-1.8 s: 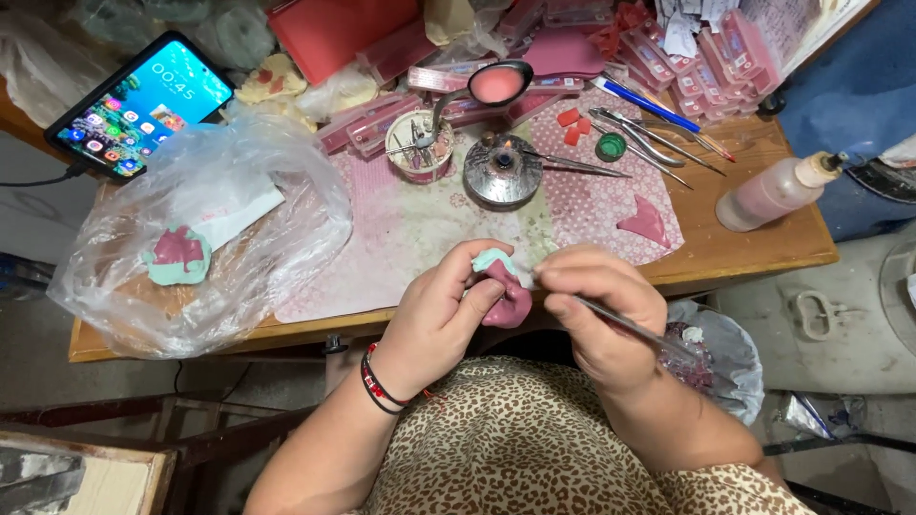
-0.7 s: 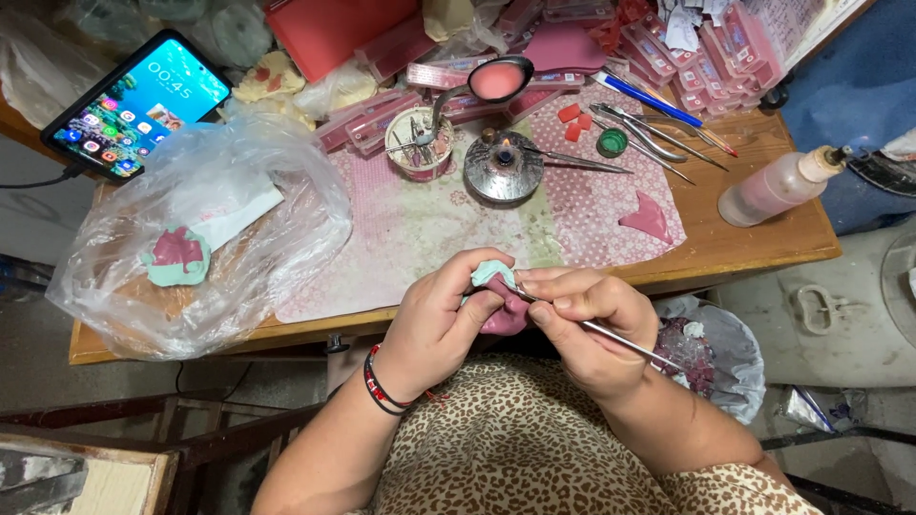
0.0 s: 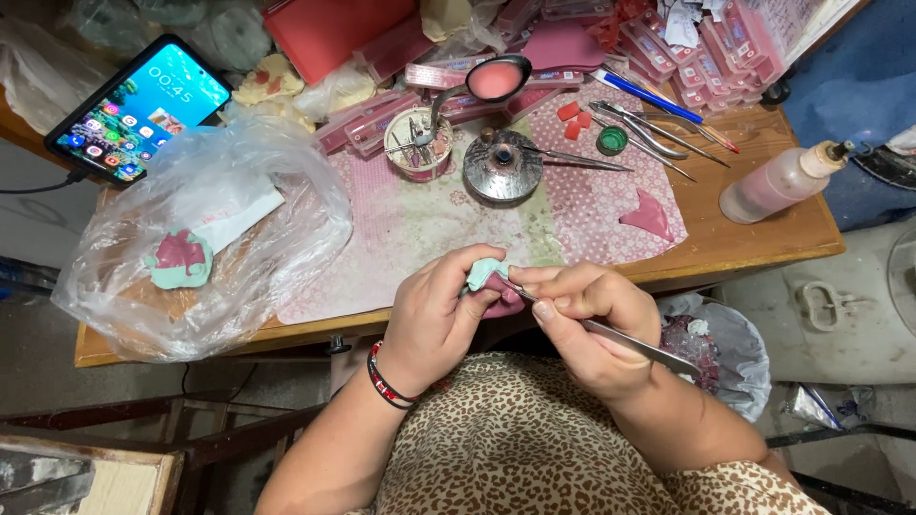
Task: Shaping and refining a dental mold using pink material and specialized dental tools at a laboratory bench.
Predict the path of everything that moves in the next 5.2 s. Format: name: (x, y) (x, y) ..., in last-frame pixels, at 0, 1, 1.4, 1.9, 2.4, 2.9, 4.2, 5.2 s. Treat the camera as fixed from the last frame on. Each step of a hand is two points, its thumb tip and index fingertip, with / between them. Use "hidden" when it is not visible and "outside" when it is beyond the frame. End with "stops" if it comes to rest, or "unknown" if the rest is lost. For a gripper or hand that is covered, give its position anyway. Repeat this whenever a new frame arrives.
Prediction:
green dental cast with pink wax rim: (495, 288) (485, 325) (480, 333) (480, 334) (476, 336) (483, 314) (490, 275) (490, 264)
metal wax knife: (601, 330) (617, 320) (612, 326) (613, 329) (608, 331) (597, 327) (805, 238) (617, 334)
plastic alcohol torch bottle: (777, 183) (777, 183) (777, 183) (777, 183) (777, 183) (777, 183) (783, 185) (563, 292)
left hand: (498, 285)/(502, 249) (490, 318)/(505, 285) (490, 328)/(510, 295) (491, 331)/(511, 297) (491, 333)/(514, 303) (490, 306)/(505, 273) (496, 274)/(489, 255) (450, 249)/(465, 213)
right hand: (530, 307)/(554, 320) (545, 338)/(568, 329) (537, 355)/(564, 344) (536, 357)/(563, 346) (530, 352)/(556, 347) (542, 292)/(536, 283) (754, 200)/(829, 211) (550, 324)/(616, 318)

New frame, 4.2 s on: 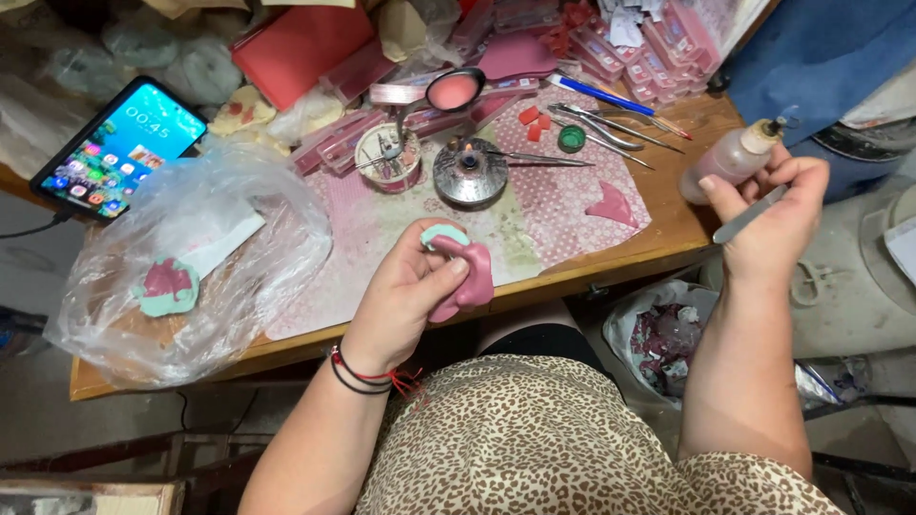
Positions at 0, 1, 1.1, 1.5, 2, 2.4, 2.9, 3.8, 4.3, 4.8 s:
green dental cast with pink wax rim: (461, 267) (460, 257) (460, 257) (460, 247) (459, 248) (445, 256) stops
metal wax knife: (759, 209) (586, 312) (588, 317) (622, 303) (733, 202) (669, 277) (531, 280) (523, 282) (528, 283) (518, 287)
plastic alcohol torch bottle: (728, 160) (529, 277) (529, 279) (570, 255) (706, 155) (690, 158) stops
left hand: (467, 266)/(460, 249) (420, 245)/(432, 211) (423, 243)/(437, 208) (451, 260)/(436, 214) (462, 258)/(453, 213) (442, 262)/(442, 218) stops
right hand: (709, 178)/(776, 181) (524, 310)/(584, 297) (525, 313)/(585, 300) (554, 283)/(611, 277) (685, 170)/(745, 174) (650, 250)/(608, 221) (474, 275)/(491, 273) (471, 273)/(492, 280) (477, 272)/(498, 283) (468, 277)/(489, 282)

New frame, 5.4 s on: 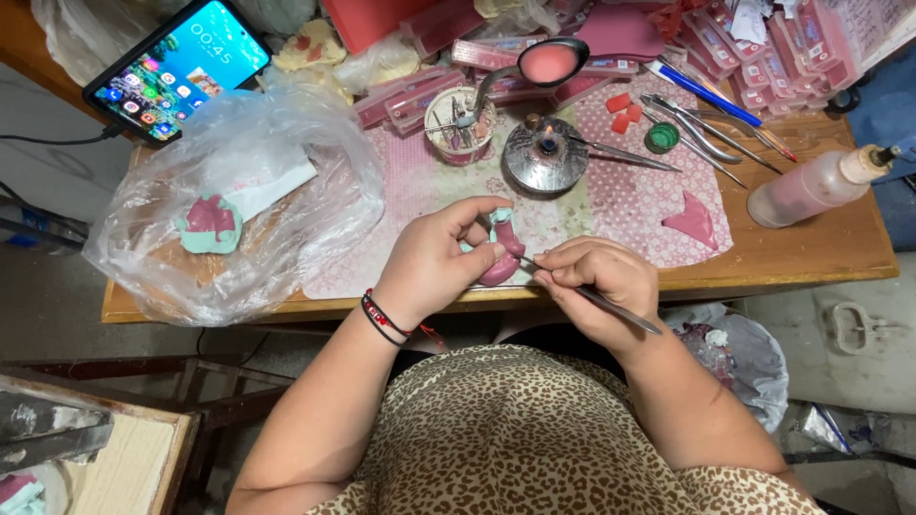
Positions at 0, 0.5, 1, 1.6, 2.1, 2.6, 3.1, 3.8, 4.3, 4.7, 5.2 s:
green dental cast with pink wax rim: (501, 246) (497, 247) (488, 246) (503, 241) (509, 224) (514, 225) (508, 252) (517, 248) (512, 257) (511, 258) (509, 271)
metal wax knife: (588, 295) (599, 285) (699, 298) (825, 259) (623, 330) (634, 329) (847, 253) (683, 327) (617, 345) (609, 349) (619, 342)
plastic alcohol torch bottle: (811, 187) (811, 187) (811, 187) (814, 194) (565, 291) (578, 286) (831, 191) (833, 183) stops
left hand: (493, 249)/(505, 206) (490, 251)/(501, 207) (498, 244)/(494, 199) (512, 237)/(498, 196) (472, 206)/(485, 173) (473, 207)/(488, 178) (518, 252)/(505, 208) (522, 241)/(506, 211) (519, 249)/(500, 220) (519, 253)/(501, 224) (516, 264)/(501, 231)
right hand: (537, 270)/(560, 285) (550, 266)/(568, 278) (654, 253)/(675, 266) (780, 196)/(858, 228) (548, 321)/(618, 318) (563, 309)/(634, 314) (805, 198)/(879, 222) (615, 316)/(642, 289) (553, 320)/(585, 325) (551, 319)/(579, 327) (566, 325)/(588, 328)

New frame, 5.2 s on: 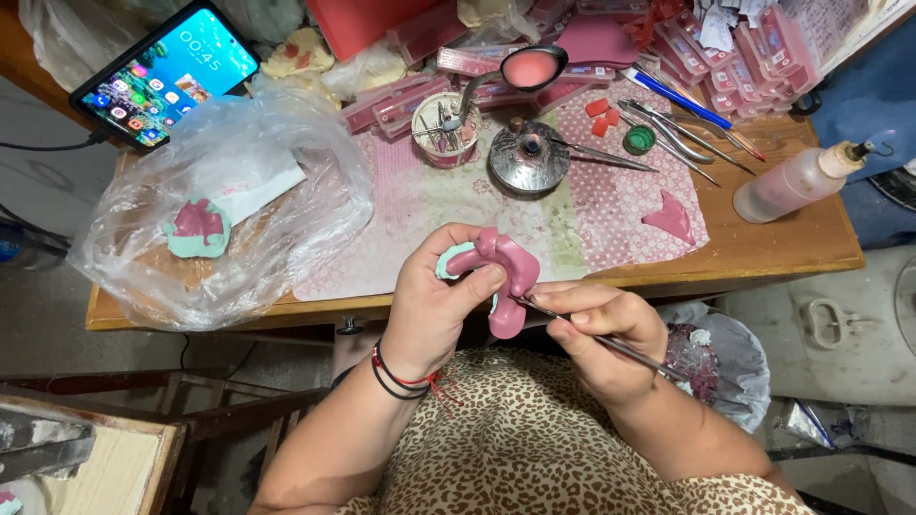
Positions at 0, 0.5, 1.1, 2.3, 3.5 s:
green dental cast with pink wax rim: (495, 275) (494, 279) (492, 283) (545, 296) (516, 255)
metal wax knife: (601, 339) (596, 339) (606, 336) (647, 325) (612, 310)
plastic alcohol torch bottle: (793, 183) (793, 183) (793, 183) (793, 183) (569, 276)
left hand: (501, 267)/(487, 236) (501, 271)/(490, 246) (495, 273)/(486, 248) (558, 313)/(554, 253) (497, 263)/(480, 192)
right hand: (550, 324)/(572, 327) (558, 333)/(582, 335) (556, 330)/(585, 333) (604, 289)/(631, 291) (550, 292)/(610, 309)

